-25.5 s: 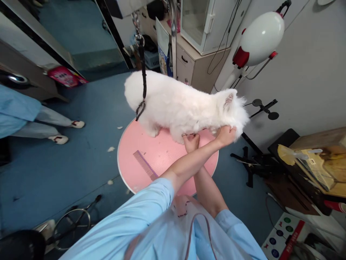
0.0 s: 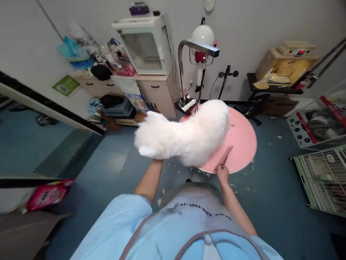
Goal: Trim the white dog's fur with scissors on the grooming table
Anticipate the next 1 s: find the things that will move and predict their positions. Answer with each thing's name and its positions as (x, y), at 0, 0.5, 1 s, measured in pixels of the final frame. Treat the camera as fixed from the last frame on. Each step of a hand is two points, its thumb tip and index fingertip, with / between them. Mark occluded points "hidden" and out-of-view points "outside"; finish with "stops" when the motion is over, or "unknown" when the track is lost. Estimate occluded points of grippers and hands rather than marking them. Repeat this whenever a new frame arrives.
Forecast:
white dog: hidden (198, 121) (212, 133)
metal grooming comb: (226, 157) (195, 183) (193, 175)
round pink grooming tabletop: (224, 139) (224, 139) (215, 139)
right hand: (221, 166)/(218, 166) (204, 203)/(200, 199) (200, 173)/(200, 170)

